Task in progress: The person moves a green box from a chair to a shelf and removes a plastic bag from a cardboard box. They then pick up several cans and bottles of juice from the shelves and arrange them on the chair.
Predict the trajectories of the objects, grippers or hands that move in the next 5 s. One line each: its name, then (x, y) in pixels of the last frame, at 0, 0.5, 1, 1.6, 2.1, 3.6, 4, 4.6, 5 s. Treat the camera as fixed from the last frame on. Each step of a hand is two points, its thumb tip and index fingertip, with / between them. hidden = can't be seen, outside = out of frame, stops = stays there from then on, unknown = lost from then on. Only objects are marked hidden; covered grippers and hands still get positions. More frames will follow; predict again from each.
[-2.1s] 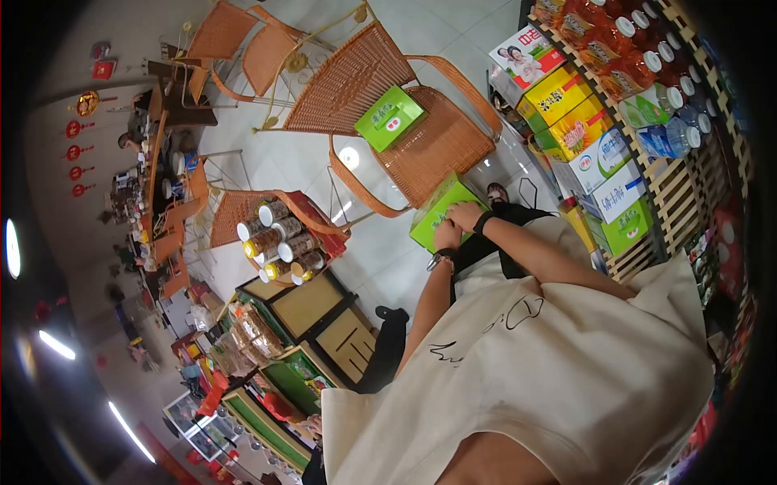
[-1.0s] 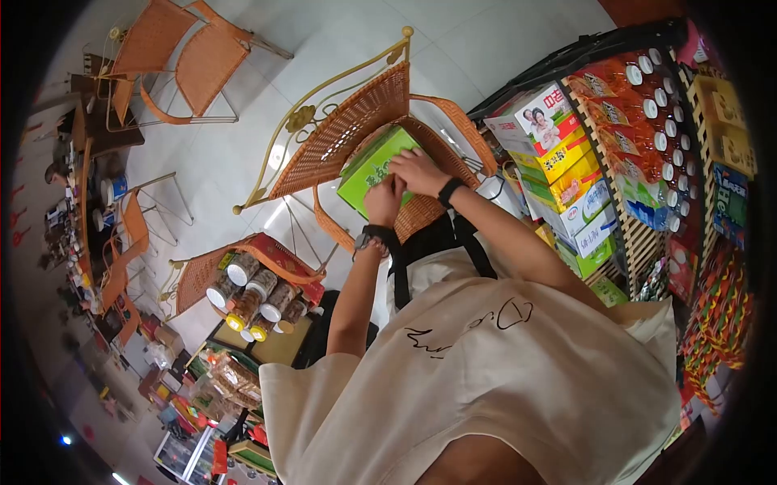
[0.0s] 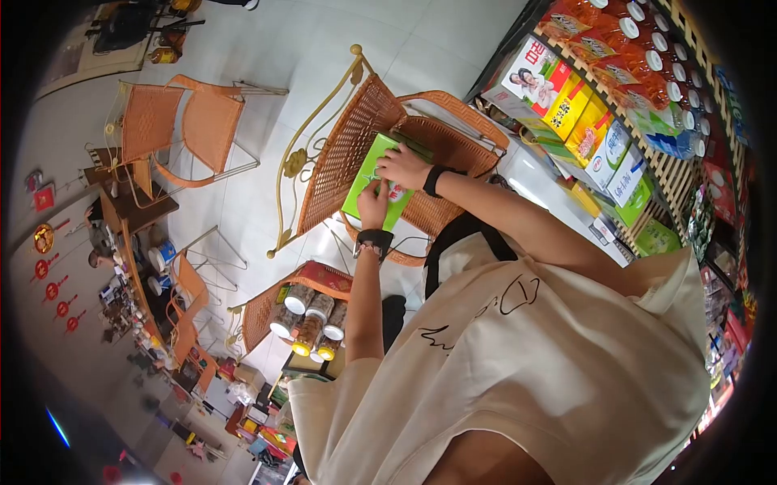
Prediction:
green carton with carry handle: (634, 201) (634, 201) (634, 201) (634, 201) (634, 201) (610, 186) (632, 249) (597, 277) (569, 285)
left hand: (385, 182)/(382, 187) (387, 182)/(384, 185) (391, 193)/(385, 186) (505, 232)/(503, 232) (579, 229)/(574, 225) (613, 180)/(609, 182) (622, 243)/(617, 240) (608, 283)/(599, 284) (578, 298)/(570, 297)
right hand: (393, 179)/(388, 177) (461, 174)/(464, 150) (531, 209)/(535, 205) (598, 264)/(597, 263) (576, 304)/(571, 303) (630, 296)/(627, 294) (644, 279)/(646, 271) (604, 289)/(603, 281) (576, 299)/(571, 288)

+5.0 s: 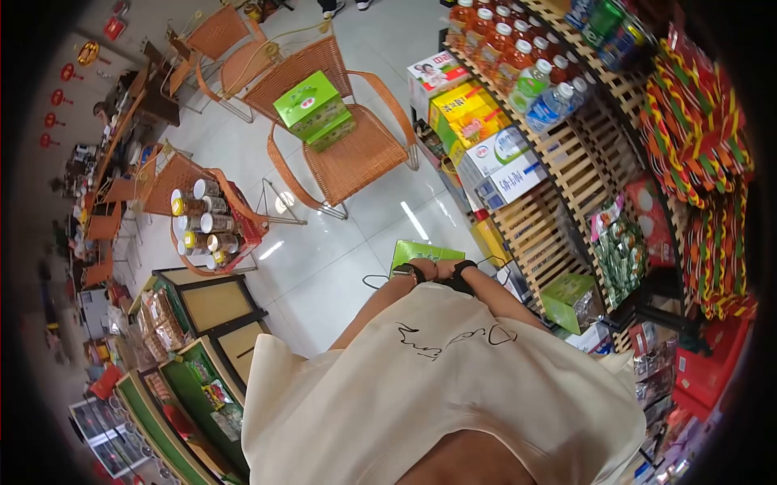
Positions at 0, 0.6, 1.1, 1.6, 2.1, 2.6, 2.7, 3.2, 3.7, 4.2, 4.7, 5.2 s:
green carton with carry handle: (427, 259) (394, 240) (365, 224) (349, 185) (342, 153) (347, 151) stops
left hand: (433, 268)/(426, 272) (401, 246)/(399, 249) (375, 229)/(375, 232) (355, 180)/(354, 186) (346, 144)/(344, 151) (343, 139)/(342, 145) (342, 136)/(341, 141) (305, 87)/(302, 83) (305, 88)/(304, 93) (313, 96)/(317, 99) (312, 96)/(319, 101) (305, 109)/(313, 114)
right hand: (435, 282)/(434, 273) (398, 255)/(400, 249) (375, 233)/(376, 227) (359, 185)/(359, 185) (348, 145)/(347, 142) (344, 137)/(343, 135) (346, 131)/(344, 129) (350, 97)/(350, 99) (321, 94)/(336, 101) (333, 101)/(341, 98) (335, 104)/(343, 103) (398, 183)/(409, 189)

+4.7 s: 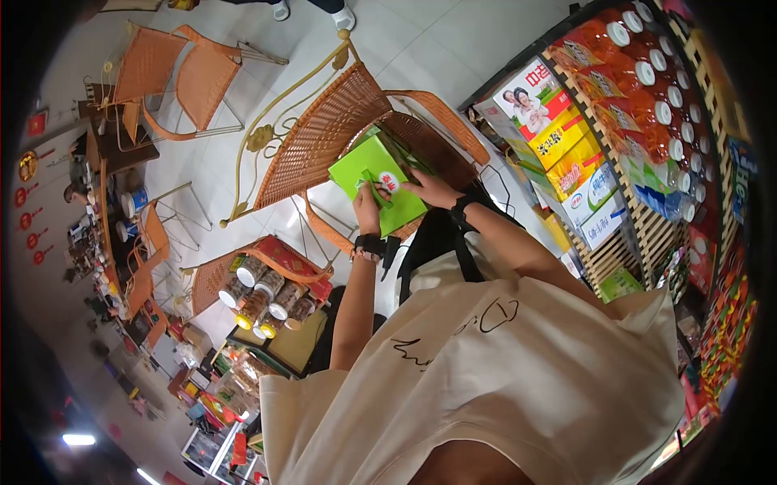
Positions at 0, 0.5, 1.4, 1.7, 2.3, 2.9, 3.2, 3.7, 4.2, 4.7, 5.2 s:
green carton with carry handle: (378, 184) (378, 185) (386, 199) (376, 181) stops
left hand: (366, 182)/(379, 187) (360, 198)/(370, 196) (399, 229)/(404, 218) (507, 279)/(502, 281) (546, 290)/(542, 286) (544, 301)/(540, 297) (526, 290)/(521, 287) (473, 277)/(472, 276) (432, 247)/(427, 240) (376, 191)/(378, 190) (370, 173)/(373, 189)
right hand: (406, 187)/(407, 167) (493, 253)/(500, 249) (529, 309)/(528, 304) (542, 330)/(540, 325) (527, 348)/(524, 343) (527, 345)/(524, 342) (544, 341)/(540, 337) (550, 315)/(548, 311) (538, 293)/(538, 290) (514, 247)/(513, 243) (512, 256)/(510, 253)

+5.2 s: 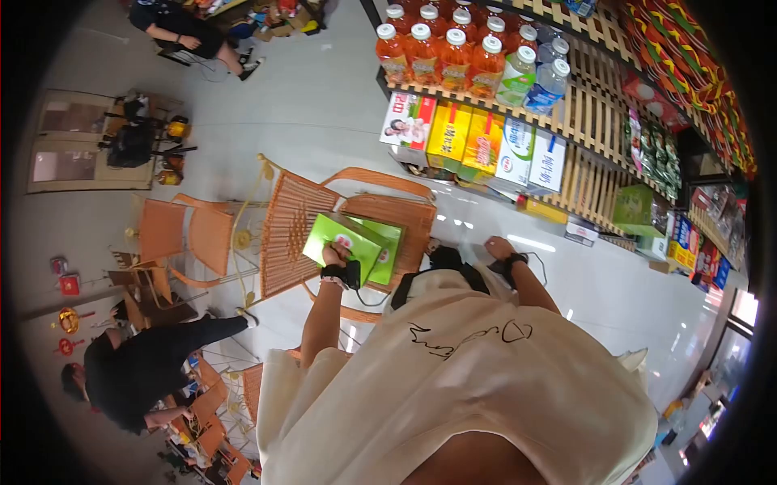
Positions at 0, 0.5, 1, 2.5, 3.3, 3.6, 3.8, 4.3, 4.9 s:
green carton with carry handle: (341, 247) (392, 251) (491, 236) (573, 179) (577, 171) stops
left hand: (328, 239)/(333, 248) (398, 244)/(392, 258) (506, 235)/(497, 243) (578, 163)/(577, 171) (578, 199)/(574, 202) (567, 210)/(565, 215) (560, 217)/(556, 220) (496, 232)/(496, 234) (386, 269)/(383, 271)
right hand: (485, 246)/(485, 246) (510, 255)/(509, 256) (539, 259)/(535, 259) (607, 278)/(603, 279) (613, 252)/(608, 251) (608, 263)/(603, 266) (598, 274)/(596, 272) (583, 241)/(582, 243) (477, 245)/(478, 243)

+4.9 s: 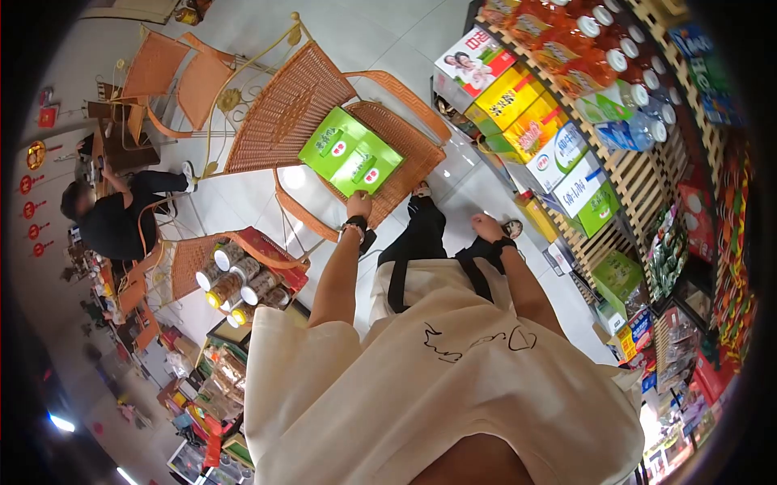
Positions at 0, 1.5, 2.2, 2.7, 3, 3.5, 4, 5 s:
green carton with carry handle: (368, 169) (487, 227) (600, 276) (616, 253) stops
left hand: (368, 194)/(364, 193) (496, 229)/(479, 237) (594, 269)/(590, 275) (614, 239)/(613, 243) (613, 235)/(611, 239) (575, 256)/(570, 256) (462, 245)/(462, 243) (364, 240)/(367, 241)
right hand: (472, 219)/(473, 218) (506, 255)/(495, 255) (590, 288)/(588, 285) (597, 264)/(593, 262) (595, 258)/(591, 256) (588, 279)/(582, 274) (548, 270)/(549, 268) (422, 197)/(426, 198)

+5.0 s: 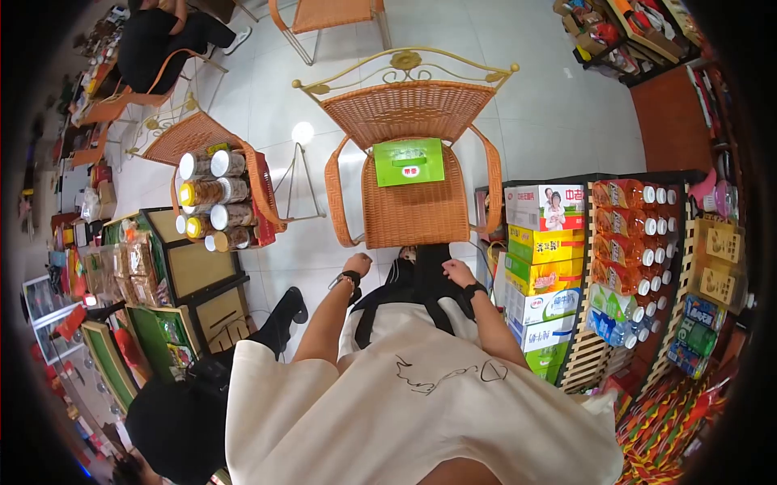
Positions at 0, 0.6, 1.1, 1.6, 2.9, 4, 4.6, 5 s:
green carton with carry handle: (408, 161) (405, 167) (404, 173) (426, 260) (467, 374) (485, 392) stops
left hand: (369, 259)/(368, 260) (416, 169)/(412, 156) (422, 174)/(410, 178) (443, 266)/(428, 263) (488, 392)/(472, 396) (499, 411)/(493, 415) (510, 412)/(502, 416) (506, 410)/(498, 413)
right hand: (443, 264)/(443, 265) (465, 217)/(461, 222) (455, 224)/(451, 227) (450, 260)/(436, 261) (513, 415)/(510, 403) (502, 438)/(504, 432) stops

